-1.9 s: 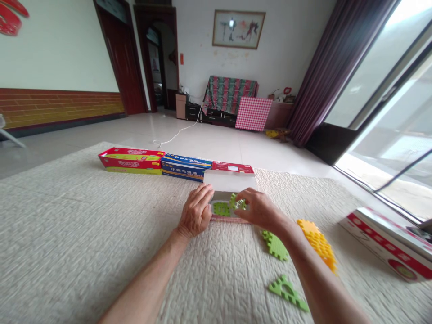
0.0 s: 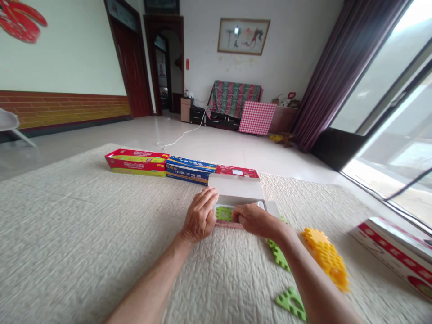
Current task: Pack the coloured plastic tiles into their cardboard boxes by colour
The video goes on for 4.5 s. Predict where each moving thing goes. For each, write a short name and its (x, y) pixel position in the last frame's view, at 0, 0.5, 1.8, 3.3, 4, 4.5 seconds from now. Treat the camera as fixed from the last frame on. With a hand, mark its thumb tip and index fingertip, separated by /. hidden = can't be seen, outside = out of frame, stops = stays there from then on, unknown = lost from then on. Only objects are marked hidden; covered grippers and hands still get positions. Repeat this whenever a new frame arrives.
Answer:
solid green square tile: (281, 259) (281, 259) (235, 205) (223, 212) stops
right hand: (242, 216)/(234, 225) (252, 209)/(245, 216) (236, 212)/(234, 196) (240, 204)/(233, 210) (228, 212)/(224, 221) (233, 209)/(228, 218)

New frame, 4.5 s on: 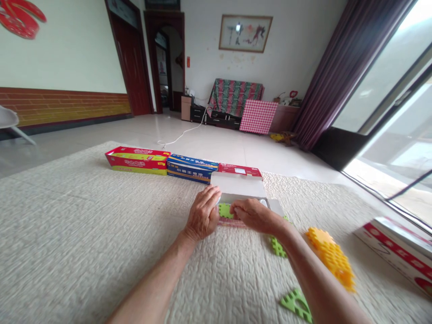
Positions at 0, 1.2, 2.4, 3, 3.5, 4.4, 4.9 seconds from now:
green openwork square tile: (277, 247) (284, 249) hidden (239, 213) (248, 215) stops
green openwork square tile: hidden hidden hidden hidden (284, 245) (283, 254) (285, 245)
right hand: (237, 208)/(232, 218) (290, 259)/(282, 242) (244, 213)/(244, 220) (243, 220)/(245, 228) (265, 205)/(263, 216) (285, 261)/(279, 248) (293, 257)/(284, 241)

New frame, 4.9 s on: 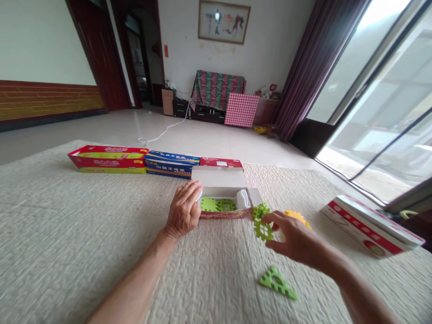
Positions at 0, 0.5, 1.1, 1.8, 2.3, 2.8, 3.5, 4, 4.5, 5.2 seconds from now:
green openwork square tile: (264, 229) (230, 197) (228, 204) (228, 204) (228, 204) (228, 204) (228, 204) (228, 204) (228, 204) hidden
green square frame tile: hidden hidden (261, 211) (263, 210) (253, 238) (244, 207) (208, 203) stops
green square frame tile: hidden hidden hidden hidden hidden (256, 212) (259, 210) (260, 209) (268, 191) (227, 198)
right hand: (270, 239)/(262, 225) (235, 204)/(229, 191) (261, 191)/(253, 188) (268, 209)/(262, 206) (257, 235)/(251, 225) (242, 218)/(235, 204) (230, 191)/(228, 186) (266, 209)/(257, 199) (265, 195)/(262, 189) (234, 203)/(228, 193)

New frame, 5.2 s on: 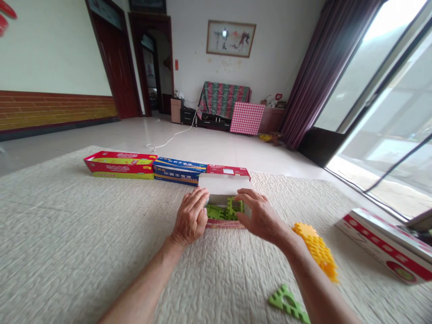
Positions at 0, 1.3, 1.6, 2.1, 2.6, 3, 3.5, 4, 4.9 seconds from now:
green window-pattern square tile: hidden (275, 206) (236, 202) (215, 211) stops
green window-pattern square tile: hidden (268, 223) (268, 223) (268, 223) (268, 223) (267, 221) (259, 188) (238, 207) (236, 211)
right hand: (241, 213)/(235, 202) (273, 210)/(269, 203) (240, 211)/(235, 201) (228, 204)/(224, 197) (276, 223)/(269, 211) (270, 225)/(266, 220) (261, 199)/(259, 186) (245, 213)/(237, 202) (274, 234)/(269, 237)

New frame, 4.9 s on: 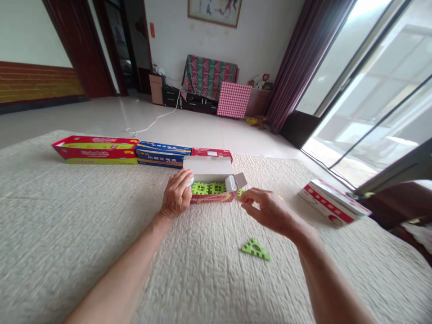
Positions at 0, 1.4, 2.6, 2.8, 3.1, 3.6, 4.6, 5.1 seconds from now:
green openwork square tile: (240, 193) (214, 186) (216, 189) (216, 189) (216, 189) hidden hidden hidden
green square frame tile: hidden hidden (244, 198) (244, 199) (262, 180) (218, 184) (217, 188) hidden
green triangular tile: (254, 249) (254, 249) (254, 249) (254, 249) (254, 249) (254, 249) (252, 247) (215, 187)
right hand: (247, 203)/(243, 206) (216, 190)/(209, 182) (244, 202)/(239, 196) (244, 203)/(238, 196) (254, 184)/(255, 175) (220, 187)/(215, 178) (259, 253)/(248, 246) (217, 189)/(209, 184)

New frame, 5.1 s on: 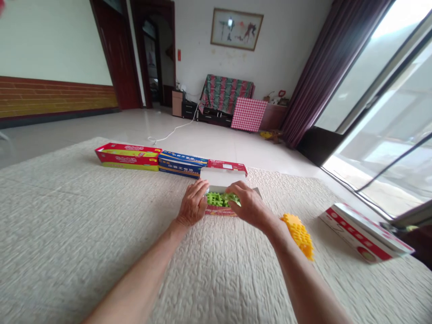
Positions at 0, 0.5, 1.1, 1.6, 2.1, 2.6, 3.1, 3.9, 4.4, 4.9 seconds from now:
left hand: (205, 197)/(211, 185) (205, 196)/(209, 182) (180, 188)/(181, 181) (194, 184)/(194, 179) (203, 187)/(199, 176) (204, 186)/(204, 180) (196, 183)/(203, 180) (203, 185)/(204, 179) (201, 186)/(204, 179) (204, 191)/(206, 179)
right hand: (233, 201)/(226, 195) (259, 187)/(258, 180) (254, 199)/(249, 190) (253, 197)/(246, 194) (249, 198)/(249, 187) (248, 197)/(246, 191) (244, 200)/(245, 194) (246, 199)/(244, 196) (245, 199)/(243, 196) (248, 198)/(245, 194)

